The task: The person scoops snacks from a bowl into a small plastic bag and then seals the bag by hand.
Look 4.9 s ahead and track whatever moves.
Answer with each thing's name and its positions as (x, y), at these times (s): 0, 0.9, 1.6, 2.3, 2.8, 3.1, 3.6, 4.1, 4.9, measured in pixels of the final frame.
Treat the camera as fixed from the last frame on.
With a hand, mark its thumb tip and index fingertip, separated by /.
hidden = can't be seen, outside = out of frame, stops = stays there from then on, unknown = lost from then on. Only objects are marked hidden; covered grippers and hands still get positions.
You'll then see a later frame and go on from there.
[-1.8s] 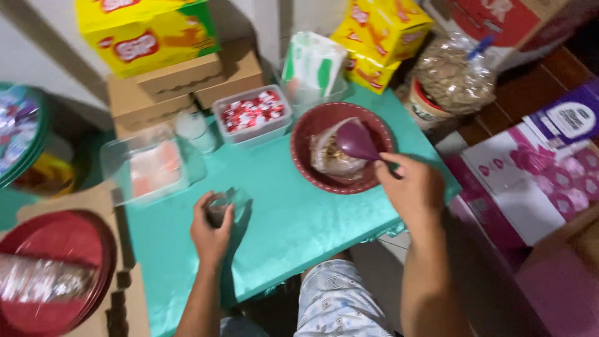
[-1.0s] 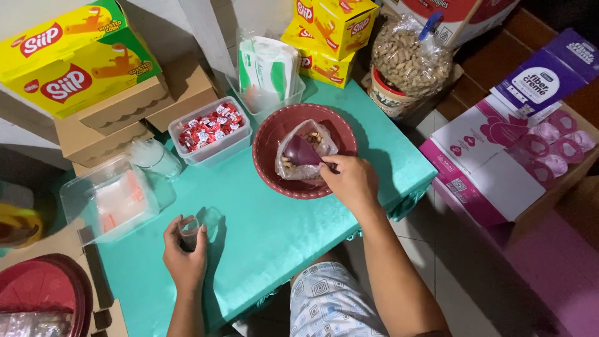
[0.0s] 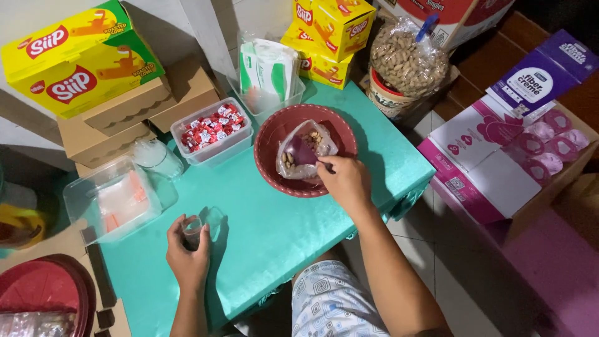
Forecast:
purple plastic spoon: (306, 154) (261, 176) (188, 225) (317, 156) (309, 150) (304, 153) (311, 153) (272, 174) (195, 217)
right hand: (319, 165)/(320, 159) (293, 187)/(288, 178) (212, 231)/(204, 223) (341, 172)/(341, 164) (322, 164)/(323, 156) (317, 165)/(317, 159) (328, 163)/(326, 159) (303, 187)/(298, 178) (224, 225)/(213, 218)

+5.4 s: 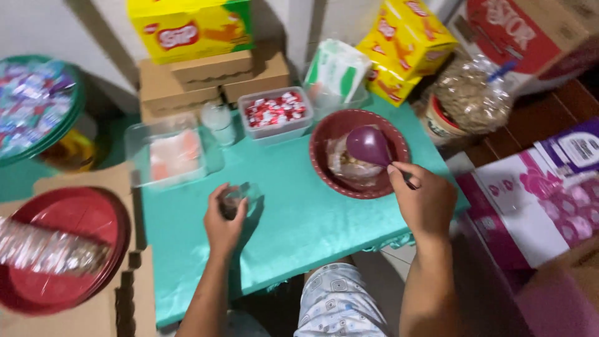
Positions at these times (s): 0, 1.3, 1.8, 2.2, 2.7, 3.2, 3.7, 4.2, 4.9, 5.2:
purple plastic spoon: (373, 150) (359, 152) (378, 153) (375, 153) (321, 157) (251, 188) (300, 162) (372, 163) (374, 151) (366, 149)
right hand: (393, 170)/(396, 162) (371, 162)/(369, 161) (393, 164)/(394, 163) (391, 164)/(389, 165) (348, 172)/(349, 162) (276, 199)/(272, 193) (322, 182)/(321, 171) (390, 176)/(387, 170) (391, 164)/(386, 155) (382, 167)/(377, 154)

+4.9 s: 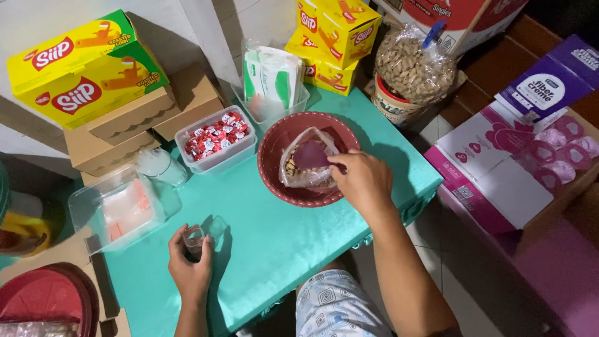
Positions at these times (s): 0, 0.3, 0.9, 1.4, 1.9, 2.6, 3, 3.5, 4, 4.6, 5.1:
purple plastic spoon: (315, 157) (308, 157) (304, 162) (316, 159) (317, 162) (205, 219) (185, 238) (260, 189) (311, 172) (324, 156) (326, 153)
right hand: (336, 167)/(330, 158) (329, 171)/(321, 159) (325, 176)/(316, 166) (338, 173)/(332, 163) (340, 177)/(333, 166) (239, 229)/(223, 223) (222, 240)/(201, 243) (284, 197)/(281, 186) (328, 178)/(329, 173) (345, 160)/(339, 159) (344, 161)/(340, 160)

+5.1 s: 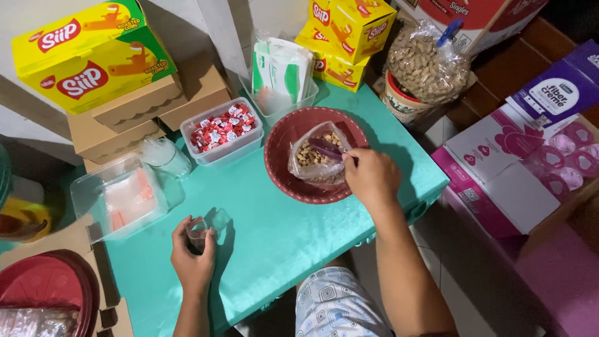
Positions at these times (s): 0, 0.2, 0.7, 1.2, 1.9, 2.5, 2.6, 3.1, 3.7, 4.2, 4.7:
purple plastic spoon: (330, 150) (324, 150) (321, 154) (324, 156) (326, 152) (332, 147) (333, 147) (335, 154) (218, 207) (210, 211) (337, 159)
right hand: (348, 158)/(345, 157) (339, 157)/(338, 159) (338, 163)/(334, 159) (339, 161)/(338, 160) (342, 159)/(349, 176) (347, 160)/(347, 151) (347, 160)/(345, 153) (361, 167)/(357, 163) (249, 216)/(244, 207) (235, 224)/(237, 214) (360, 172)/(367, 165)

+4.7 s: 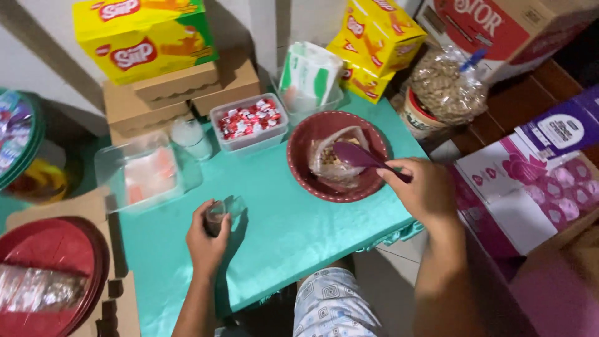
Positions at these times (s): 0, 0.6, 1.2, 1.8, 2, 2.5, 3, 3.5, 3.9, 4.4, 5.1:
purple plastic spoon: (360, 157) (363, 159) (360, 163) (355, 157) (364, 145) (364, 142) (360, 148) (357, 150) (353, 151) (339, 157) (336, 163)
right hand: (381, 171)/(388, 166) (385, 159)/(382, 156) (378, 168)/(377, 160) (369, 163)/(372, 155) (376, 156)/(379, 149) (375, 155)/(378, 147) (372, 157)/(374, 159) (371, 159)/(372, 171) (369, 161)/(371, 162) (356, 166)/(355, 167) (356, 169)/(355, 166)

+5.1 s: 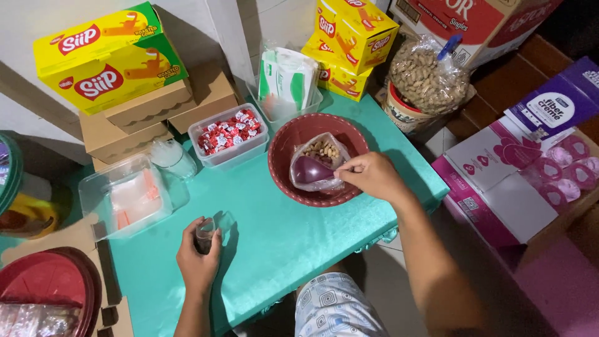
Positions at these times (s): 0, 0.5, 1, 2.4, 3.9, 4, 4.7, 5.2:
purple plastic spoon: (316, 170) (338, 153) (333, 157) (337, 159) (240, 201) (274, 186) (342, 157) (340, 154)
left hand: (217, 232)/(203, 220) (217, 233)/(204, 220) (217, 232)/(204, 219) (217, 233)/(204, 221) (212, 234)/(191, 223) (213, 236)/(194, 223) stops
right hand: (337, 175)/(337, 172) (353, 162)/(356, 156) (350, 162)/(354, 163) (356, 167)/(357, 165) (269, 208)/(263, 203) (305, 198)/(298, 188) (356, 171)/(359, 163) (354, 167)/(354, 160)

